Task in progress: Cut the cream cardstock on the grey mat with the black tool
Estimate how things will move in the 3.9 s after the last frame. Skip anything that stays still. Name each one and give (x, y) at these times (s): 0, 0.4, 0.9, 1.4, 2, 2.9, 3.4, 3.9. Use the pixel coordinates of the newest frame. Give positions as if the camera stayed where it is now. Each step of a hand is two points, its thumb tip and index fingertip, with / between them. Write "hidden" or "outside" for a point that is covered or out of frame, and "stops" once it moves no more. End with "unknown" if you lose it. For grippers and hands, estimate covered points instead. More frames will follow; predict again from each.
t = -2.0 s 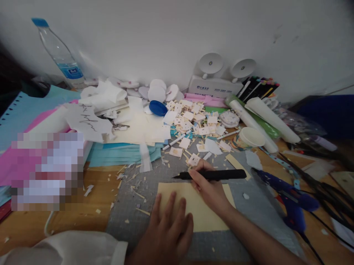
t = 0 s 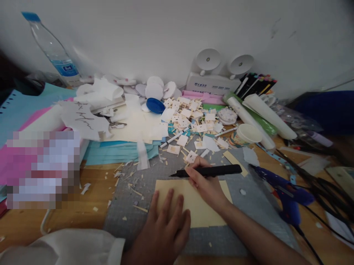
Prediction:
black pen-shaped cutting tool: (206, 172) (206, 171) (206, 172) (207, 171) (206, 172) (207, 171) (206, 171) (213, 166)
left hand: (181, 234)/(188, 213) (183, 239)/(189, 213) (181, 234)/(188, 214) (182, 237)/(189, 214) (178, 230)/(188, 213) (179, 231)/(188, 213) (181, 232)/(187, 213) (166, 219)/(182, 200)
right hand: (185, 167)/(194, 174) (186, 167)/(194, 174) (185, 167)/(194, 175) (186, 167)/(194, 175) (185, 167)/(193, 175) (186, 167)/(193, 175) (187, 165)/(196, 174) (199, 158)/(203, 168)

